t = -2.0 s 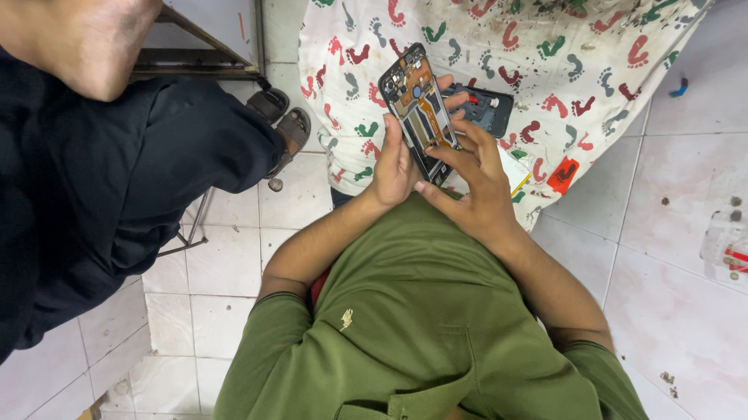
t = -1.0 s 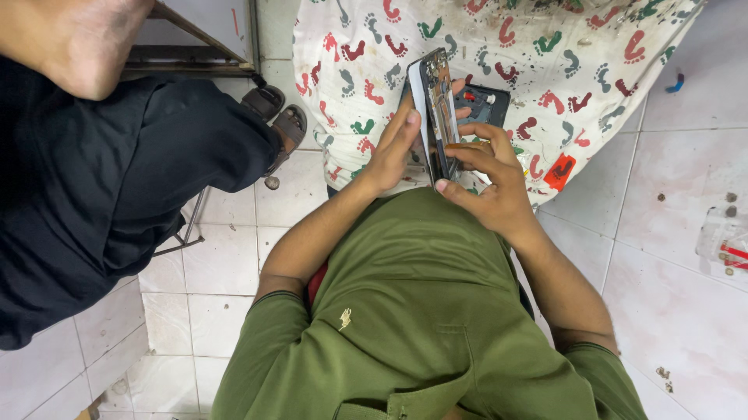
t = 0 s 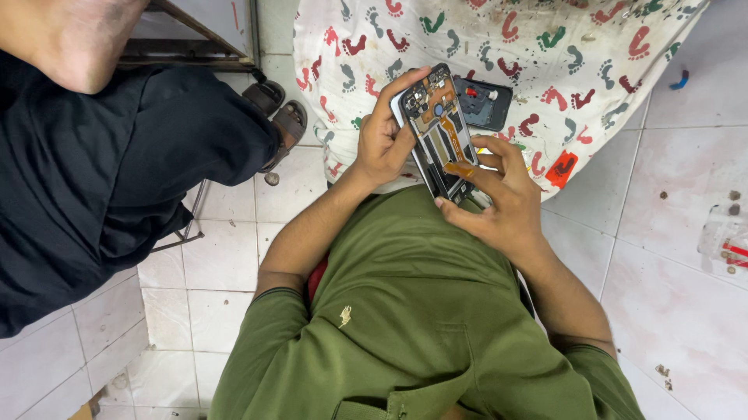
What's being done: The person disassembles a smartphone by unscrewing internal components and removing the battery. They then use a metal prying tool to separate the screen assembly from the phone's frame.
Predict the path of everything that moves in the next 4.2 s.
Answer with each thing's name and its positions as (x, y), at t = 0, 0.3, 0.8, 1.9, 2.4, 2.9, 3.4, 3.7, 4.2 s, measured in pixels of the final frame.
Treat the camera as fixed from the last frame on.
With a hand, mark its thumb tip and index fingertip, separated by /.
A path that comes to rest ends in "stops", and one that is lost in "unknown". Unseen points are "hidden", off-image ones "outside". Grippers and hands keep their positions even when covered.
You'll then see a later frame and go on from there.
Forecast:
black and silver phone frame: (439, 133) (442, 139) (477, 131) (500, 104) (494, 120) (466, 159) (448, 180) (448, 193) (453, 186)
silver-backed phone screen with orange ribbon cable: (409, 138) (407, 140) (438, 131) (439, 131) (387, 128) (382, 125) stops
left hand: (414, 120)/(416, 74) (402, 103)/(407, 78) (436, 114)/(437, 96) (440, 118)/(443, 98) (392, 99)/(377, 62) (397, 79)/(505, 87) (403, 84)/(500, 103) (421, 97)/(497, 107) (450, 119)/(500, 134)
right hand: (441, 203)/(452, 166) (444, 210)/(460, 174) (474, 168)/(498, 123) (496, 139)/(512, 117) (506, 149)/(510, 127) (478, 179)/(469, 163) (463, 167)/(491, 119) (449, 156)/(458, 139) (464, 139)/(469, 125)

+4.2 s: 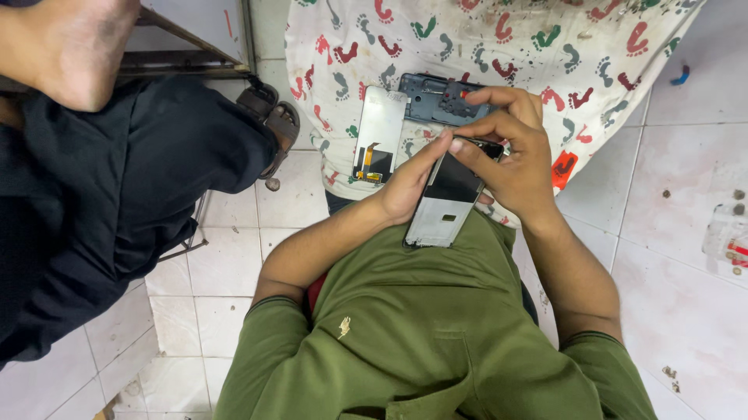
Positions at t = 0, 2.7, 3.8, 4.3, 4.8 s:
black and silver phone frame: (448, 195) (402, 141) (433, 205) (438, 232) (440, 233)
metal scalpel-like prying tool: hidden hidden (573, 286) (523, 241) (520, 244)
left hand: (442, 128)/(493, 141) (367, 70)/(427, 65) (404, 118)/(481, 131) (427, 148)/(484, 171) (425, 155)/(470, 171)

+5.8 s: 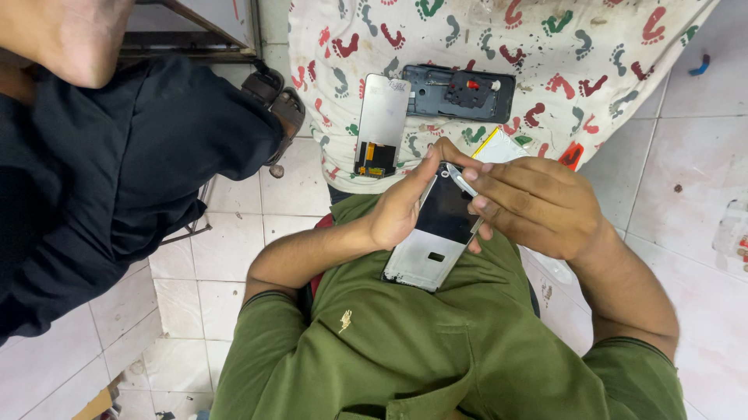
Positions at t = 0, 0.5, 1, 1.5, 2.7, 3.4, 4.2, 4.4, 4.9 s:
black and silver phone frame: (435, 229) (431, 227) (414, 237) (417, 237) (439, 215) (437, 214) (436, 215) (437, 214) (442, 222)
metal scalpel-like prying tool: (514, 230) (542, 213) (526, 239) (512, 242) (498, 221) (497, 222) (493, 222) (493, 222) (481, 226)
left hand: (426, 148)/(477, 172) (420, 127)/(479, 180) (443, 135)/(493, 177) (452, 137)/(497, 192) (478, 108)/(519, 154) (476, 109)/(518, 158) (474, 107)/(517, 160) (470, 112)/(512, 160) (478, 119)/(509, 169)
right hand: (476, 208)/(483, 197) (510, 204)/(497, 187) (496, 232)/(482, 217) (480, 232)/(474, 226) (475, 220)/(456, 207) (471, 219)/(452, 206) (469, 218)/(450, 205) (469, 218)/(450, 205) (462, 230)/(439, 214)

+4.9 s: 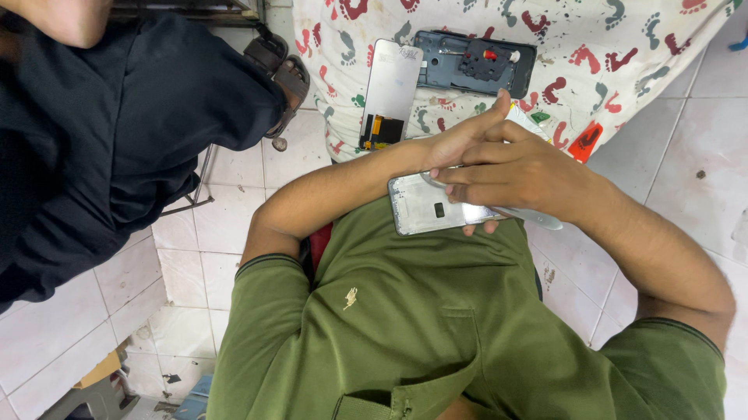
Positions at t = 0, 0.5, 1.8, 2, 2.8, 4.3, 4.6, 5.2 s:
black and silver phone frame: (452, 203) (457, 213) (451, 199) (440, 186) (471, 180) (443, 128) (439, 123) (448, 116)
metal scalpel-like prying tool: (497, 207) (476, 211) (502, 206) (550, 184) (630, 165) (560, 130) (559, 126) (567, 120)
left hand: (497, 93)/(526, 149) (504, 110)/(521, 185) (493, 91)/(532, 138) (461, 78)/(524, 145) (422, 47)/(535, 66) (452, 140)/(494, 43) (443, 128)/(492, 37) (455, 128)/(501, 33)
right hand: (476, 210)/(453, 192) (454, 212)/(437, 195) (490, 203)/(465, 192) (529, 180)/(509, 167) (575, 177)/(558, 169) (488, 117)/(501, 112) (483, 117)/(496, 115) (494, 105)/(509, 111)

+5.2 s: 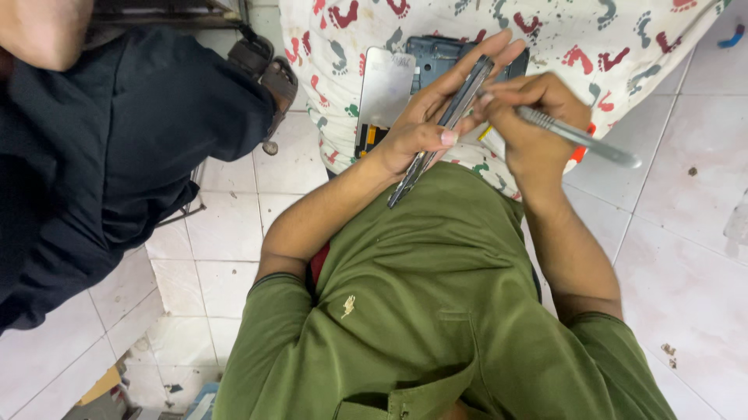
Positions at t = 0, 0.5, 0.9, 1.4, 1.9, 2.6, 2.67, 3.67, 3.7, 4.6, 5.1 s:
black and silver phone frame: (442, 128) (449, 127) (445, 127) (452, 116) (447, 92) (446, 84) (449, 78) (434, 72) (435, 68) (438, 113) (445, 120)
metal scalpel-like prying tool: (559, 128) (563, 123) (545, 139) (550, 127) (521, 153) (524, 142) (538, 122) (508, 144) (512, 135) (551, 104) (562, 102)
left hand: (449, 142)/(491, 46) (455, 143)/(494, 45) (454, 139)/(494, 36) (459, 136)/(485, 27) (458, 102)/outside (457, 95)/outside (457, 94)/outside (445, 79)/outside (446, 84)/outside (445, 116)/outside (451, 127)/(463, 6)
right hand: (487, 114)/(501, 120) (484, 113)/(496, 115) (478, 113)/(493, 117) (469, 119)/(483, 121) (461, 118)/(475, 119) (454, 128)/(466, 127) (460, 120)/(473, 120) (438, 136)/(448, 133) (444, 125)/(454, 123) (471, 81)/(481, 82) (475, 80)/(485, 78)

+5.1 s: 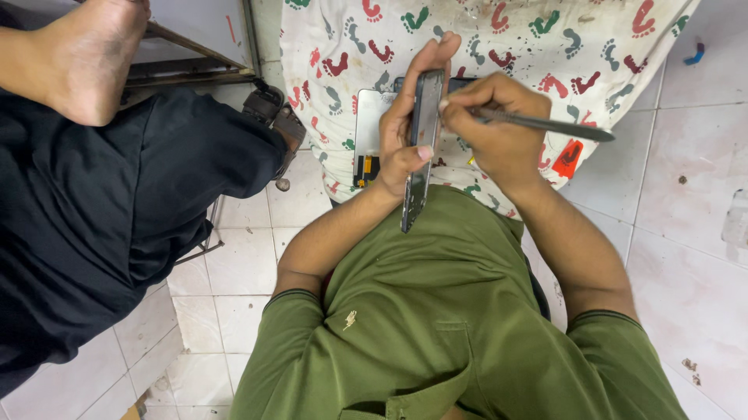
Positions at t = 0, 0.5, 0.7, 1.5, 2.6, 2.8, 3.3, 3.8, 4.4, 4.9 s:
black and silver phone frame: (422, 146) (409, 148) (431, 159) (411, 148) (400, 160) (424, 150) (421, 176) (427, 213) (429, 219) (431, 223)
metal scalpel-like prying tool: (528, 121) (502, 176) (528, 149) (505, 178) (539, 213) (557, 188) (552, 220) (548, 221) (486, 246) (515, 257)
left hand: (426, 152)/(429, 48) (419, 155)/(404, 53) (435, 170)/(433, 68) (420, 160)/(409, 54) (398, 198)/(361, 105) (421, 164)/(374, 92) (404, 171)/(421, 88) (407, 209)/(426, 161) (408, 201)/(424, 173) (402, 185)/(428, 177)
right hand: (448, 109)/(457, 106) (433, 158)/(441, 154) (451, 124)/(461, 120) (436, 159)/(455, 151) (476, 195)/(464, 183) (499, 167)/(485, 156) (502, 177)/(506, 159) (485, 191)/(502, 177) (458, 193)/(469, 195) (470, 194)/(470, 192)

